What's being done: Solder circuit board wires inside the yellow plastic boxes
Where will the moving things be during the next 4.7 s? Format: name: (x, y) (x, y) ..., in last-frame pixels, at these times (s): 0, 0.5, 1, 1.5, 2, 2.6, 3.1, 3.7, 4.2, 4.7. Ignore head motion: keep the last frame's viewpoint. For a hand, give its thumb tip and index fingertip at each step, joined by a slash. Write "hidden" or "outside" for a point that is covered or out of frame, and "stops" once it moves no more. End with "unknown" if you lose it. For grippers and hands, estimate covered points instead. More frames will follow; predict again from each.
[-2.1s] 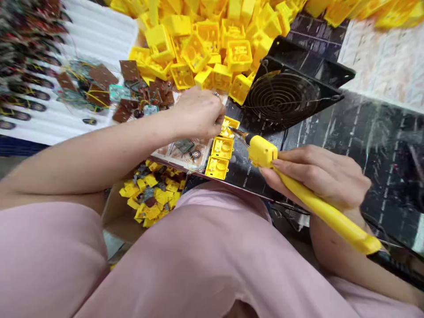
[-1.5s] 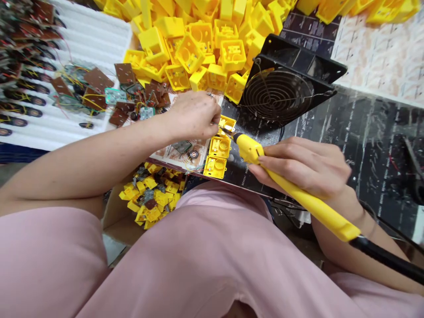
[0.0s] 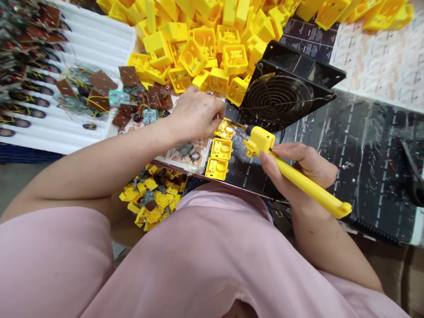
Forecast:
yellow soldering iron: (284, 164) (277, 164) (272, 165) (270, 164) (303, 173) (306, 185) (310, 197) (286, 196) (301, 197) (309, 188)
green circuit board with wires: (186, 148) (186, 148) (186, 148) (186, 148) (186, 148) (186, 148) hidden hidden hidden (199, 162)
left hand: (216, 118)/(218, 120) (216, 119)/(218, 120) (217, 120)/(218, 120) (217, 120)/(219, 121) (219, 118)/(223, 114) (189, 131)/(190, 131) (208, 147)/(205, 149) (208, 149)/(204, 151) (208, 149)/(205, 151) (202, 147)/(202, 145)
right hand: (258, 154)/(270, 154) (253, 152)/(265, 156) (248, 156)/(258, 160) (248, 155)/(258, 160) (276, 158)/(307, 135) (280, 166)/(306, 150) (280, 180)/(307, 166) (257, 190)/(267, 191) (272, 191)/(284, 184) (281, 176)/(301, 160)

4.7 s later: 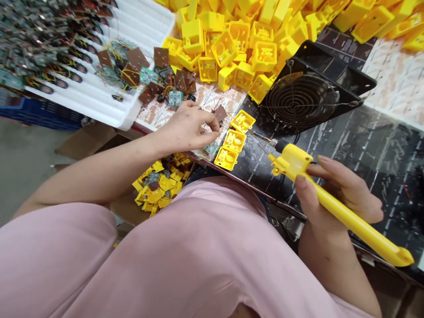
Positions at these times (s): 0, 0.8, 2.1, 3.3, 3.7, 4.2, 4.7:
yellow soldering iron: (317, 190) hidden (316, 194) (336, 197) (388, 212) (364, 200) (276, 158)
yellow plastic box: hidden hidden hidden hidden hidden (232, 128) (243, 145)
yellow plastic box: hidden hidden hidden hidden hidden (232, 108) (235, 123)
left hand: (217, 134)/(217, 133) (226, 130)/(225, 136) (225, 152)/(235, 115) (166, 178)/(163, 188) (253, 93)/(269, 77) (231, 129)/(225, 117) (227, 130)/(237, 110)

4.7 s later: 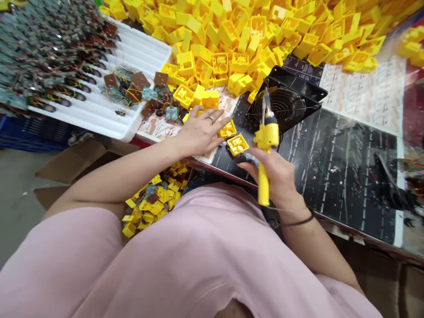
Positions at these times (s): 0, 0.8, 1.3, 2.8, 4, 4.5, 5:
yellow soldering iron: (266, 152) (242, 142) (236, 145) (252, 145) (271, 153) (345, 181) (321, 190)
yellow plastic box: (237, 145) (223, 155) (225, 160) stops
yellow plastic box: (227, 129) (230, 140) (227, 145) stops
yellow plastic box: hidden (201, 142) (207, 131) (227, 128) stops
left hand: (221, 135)/(227, 118) (201, 151)/(206, 136) (203, 127)/(207, 122) (220, 103)/(224, 81) (185, 29)/(194, 53) (209, 153)/(212, 154) (214, 157)/(212, 160)
right hand: (241, 160)/(244, 149) (229, 149)/(227, 139) (217, 169)/(221, 144) (227, 163)/(235, 144) (245, 160)/(249, 150) (396, 198)/(356, 166) unknown

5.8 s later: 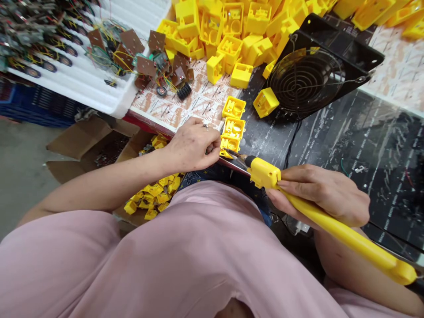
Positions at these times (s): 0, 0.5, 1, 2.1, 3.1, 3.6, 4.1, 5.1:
yellow soldering iron: (301, 204) (296, 202) (320, 196) (287, 196) (318, 178) (315, 173) (307, 149) (286, 87)
green circuit board with wires: hidden hidden hidden hidden hidden (166, 39) (218, 103) (247, 92)
left hand: (216, 145)/(215, 149) (216, 147)/(214, 150) (215, 147)/(211, 149) (214, 139)/(214, 142) (177, 80)/(184, 79) outside (218, 81)/(220, 62) (225, 95)/(239, 85)
right hand: (265, 184)/(276, 191) (264, 188)/(274, 197) (280, 178)/(291, 163) (256, 177)/(271, 183) (305, 174)/(317, 152) (294, 157)/(320, 140) unknown

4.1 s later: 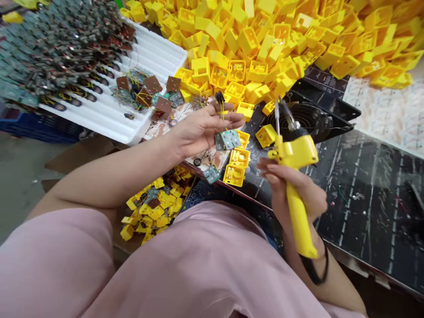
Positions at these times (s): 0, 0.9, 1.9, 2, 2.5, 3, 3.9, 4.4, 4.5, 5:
yellow soldering iron: (311, 187) (291, 140) (369, 202) (359, 204) (308, 202) (320, 204) (320, 200) (320, 208) (314, 207) (311, 205)
green circuit board with wires: (229, 140) (259, 138) hidden hidden hidden hidden (212, 158) hidden hidden hidden
left hand: (229, 123)/(231, 109) (236, 136)/(245, 125) (227, 155)/(228, 156) (228, 153)/(229, 154) (227, 152)/(227, 152) (227, 152)/(227, 153) (223, 146)/(222, 147) (228, 158)/(227, 161) stops

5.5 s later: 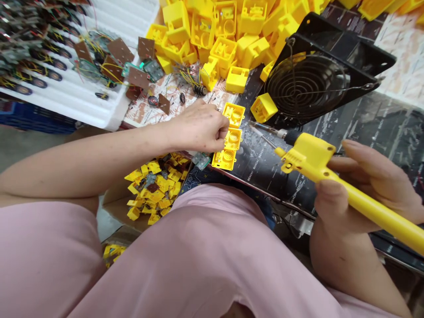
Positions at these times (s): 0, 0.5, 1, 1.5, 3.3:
yellow soldering iron: (344, 190) (347, 194) (329, 180) (241, 146) (339, 178)
yellow plastic box: (233, 114) (234, 120) (226, 124) stops
left hand: (217, 140)/(215, 141) (229, 121)/(239, 122) (214, 143)/(215, 143) (215, 141)/(215, 143) (211, 119)/(214, 123)
right hand: (307, 176)/(353, 143) (317, 167)/(360, 149) (308, 177)/(341, 144) (232, 151)/(220, 139) (329, 182)/(350, 127)

